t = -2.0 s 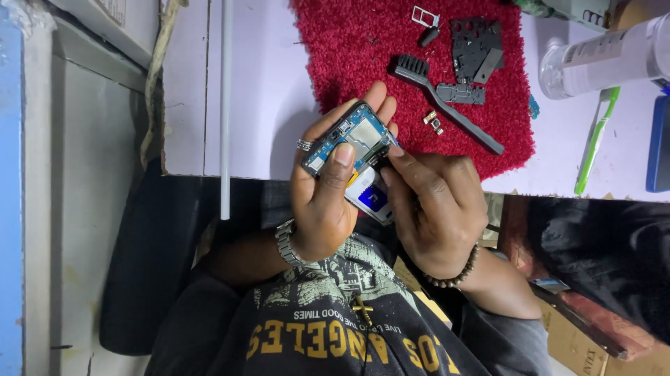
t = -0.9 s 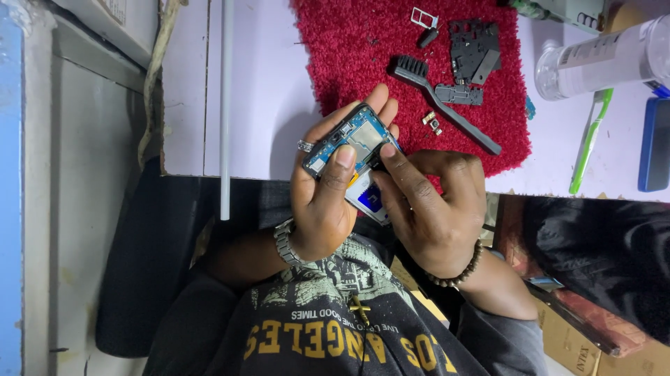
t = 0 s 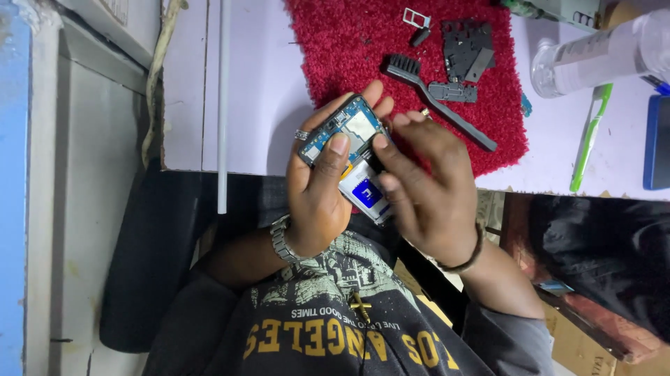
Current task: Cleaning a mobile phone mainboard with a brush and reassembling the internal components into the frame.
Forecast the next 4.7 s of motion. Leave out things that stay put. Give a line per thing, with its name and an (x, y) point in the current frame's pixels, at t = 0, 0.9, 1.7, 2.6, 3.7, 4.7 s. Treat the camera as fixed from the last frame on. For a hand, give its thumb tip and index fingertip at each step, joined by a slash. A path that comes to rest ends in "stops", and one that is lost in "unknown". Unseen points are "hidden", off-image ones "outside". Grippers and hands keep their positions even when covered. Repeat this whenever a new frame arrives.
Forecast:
opened smartphone: (354, 164) (359, 153) (439, 216) (421, 200) stops
left hand: (339, 142)/(353, 101) (299, 133)/(300, 70) (422, 228)/(405, 151) (419, 207)/(407, 178) (409, 214)/(401, 185) (411, 205)/(404, 171)
right hand: (387, 174)/(382, 141) (473, 177)/(484, 125) (463, 196)/(457, 164) (445, 196)/(443, 171) (428, 203)/(445, 186) (437, 189)/(445, 191)

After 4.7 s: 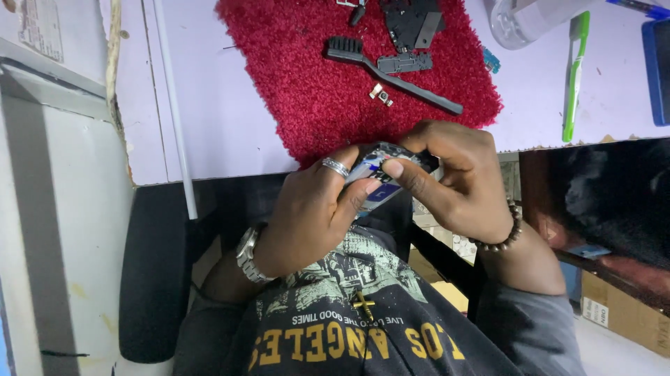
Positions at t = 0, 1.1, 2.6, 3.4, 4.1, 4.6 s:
opened smartphone: (380, 180) (350, 188) (388, 209) (329, 180) (367, 164) (368, 163)
left hand: (373, 185)/(362, 153) (350, 158)/(348, 104) (385, 259)/(383, 270) (325, 193)/(306, 165) (365, 204)/(336, 214) (368, 209)/(344, 211)
right hand: (386, 163)/(398, 164) (444, 140)/(417, 89) (417, 179)/(419, 159) (359, 201)/(373, 190) (419, 150)/(423, 156) (417, 153)/(422, 159)

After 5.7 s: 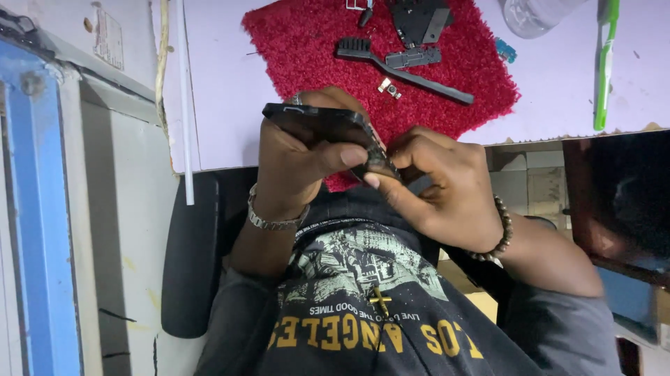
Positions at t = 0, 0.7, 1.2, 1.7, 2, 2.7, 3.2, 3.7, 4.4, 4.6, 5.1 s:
opened smartphone: (340, 134) (343, 151) (342, 155) (341, 156) (342, 156) (344, 154) (349, 153) stops
left hand: (363, 148)/(359, 131) (357, 134)/(356, 138) (359, 141)/(344, 145) (358, 142)/(348, 142) (361, 141)/(345, 142) (364, 138)/(351, 138) (363, 140)/(365, 142) (366, 135)/(368, 141) stops
right hand: (367, 179)/(394, 174) (371, 161)/(374, 159) (372, 168)/(379, 165) (374, 171)/(377, 162) (375, 167)/(377, 159) (376, 164)/(379, 157) (379, 157)/(386, 154) (382, 154)/(387, 150) stops

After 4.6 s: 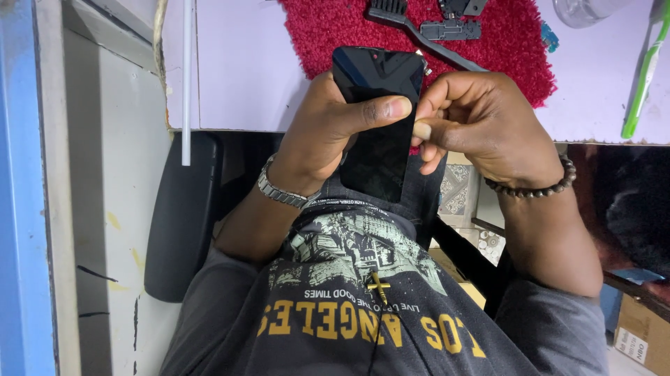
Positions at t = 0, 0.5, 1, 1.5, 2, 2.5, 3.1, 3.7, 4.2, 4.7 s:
left hand: (409, 105)/(402, 112) (407, 105)/(403, 114) (408, 105)/(402, 111) (407, 104)/(402, 110) (408, 104)/(399, 110) (407, 104)/(399, 108) (408, 104)/(401, 108) (399, 113)/(385, 109) (391, 118)/(356, 126) (397, 121)/(358, 127)
right hand: (411, 129)/(417, 124) (410, 129)/(417, 123) (410, 130)/(417, 124) (411, 129)/(416, 125) (410, 129)/(417, 124) (408, 127)/(416, 124) (409, 128)/(415, 124) (404, 139)/(408, 136) (399, 148)/(401, 143) (398, 149)/(404, 146)

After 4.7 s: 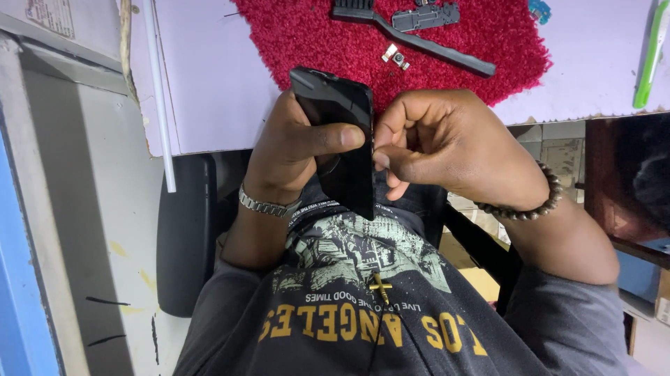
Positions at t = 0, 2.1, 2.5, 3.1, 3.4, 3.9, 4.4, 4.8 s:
opened smartphone: (339, 144) (299, 181) (299, 153) (308, 148) (309, 147) (315, 143) stops
green precision screwdriver: hidden hidden outside (418, 97) (447, 112) (455, 124) (442, 127) (441, 128)
left hand: (365, 133)/(329, 142) (265, 192)/(273, 165) (270, 148)/(277, 135) (285, 139)/(283, 125) (291, 138)/(285, 125) (296, 136)/(293, 119) stops

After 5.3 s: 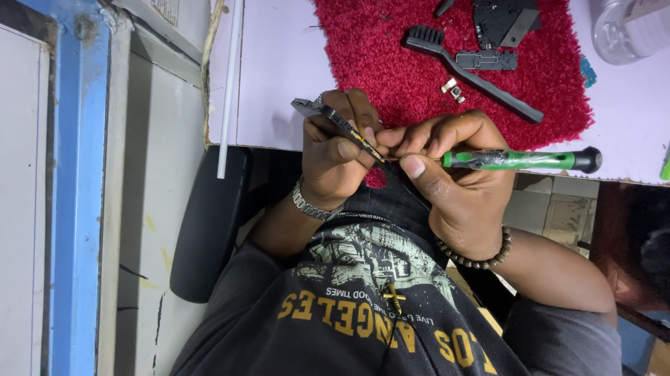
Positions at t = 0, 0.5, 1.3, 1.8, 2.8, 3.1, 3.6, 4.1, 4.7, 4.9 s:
opened smartphone: (368, 151) (367, 150) (358, 138) (357, 137) (354, 136) stops
green precision screwdriver: (499, 161) (499, 155) (489, 125) (487, 124) (485, 120) stops
left hand: (356, 144)/(355, 133) (355, 141)/(350, 129) (365, 121)/(374, 118) (364, 124)/(370, 121) (364, 123)/(380, 114) (363, 122)/(380, 113) (365, 121)/(379, 112) (363, 120)/(379, 111) (362, 118)/(364, 113) (361, 117)/(366, 114)
right hand: (407, 156)/(434, 152) (404, 154)/(431, 149) (408, 130)/(435, 124) (406, 132)/(434, 127) (405, 125)/(431, 122) (406, 125)/(432, 120) (404, 124)/(430, 121) stops

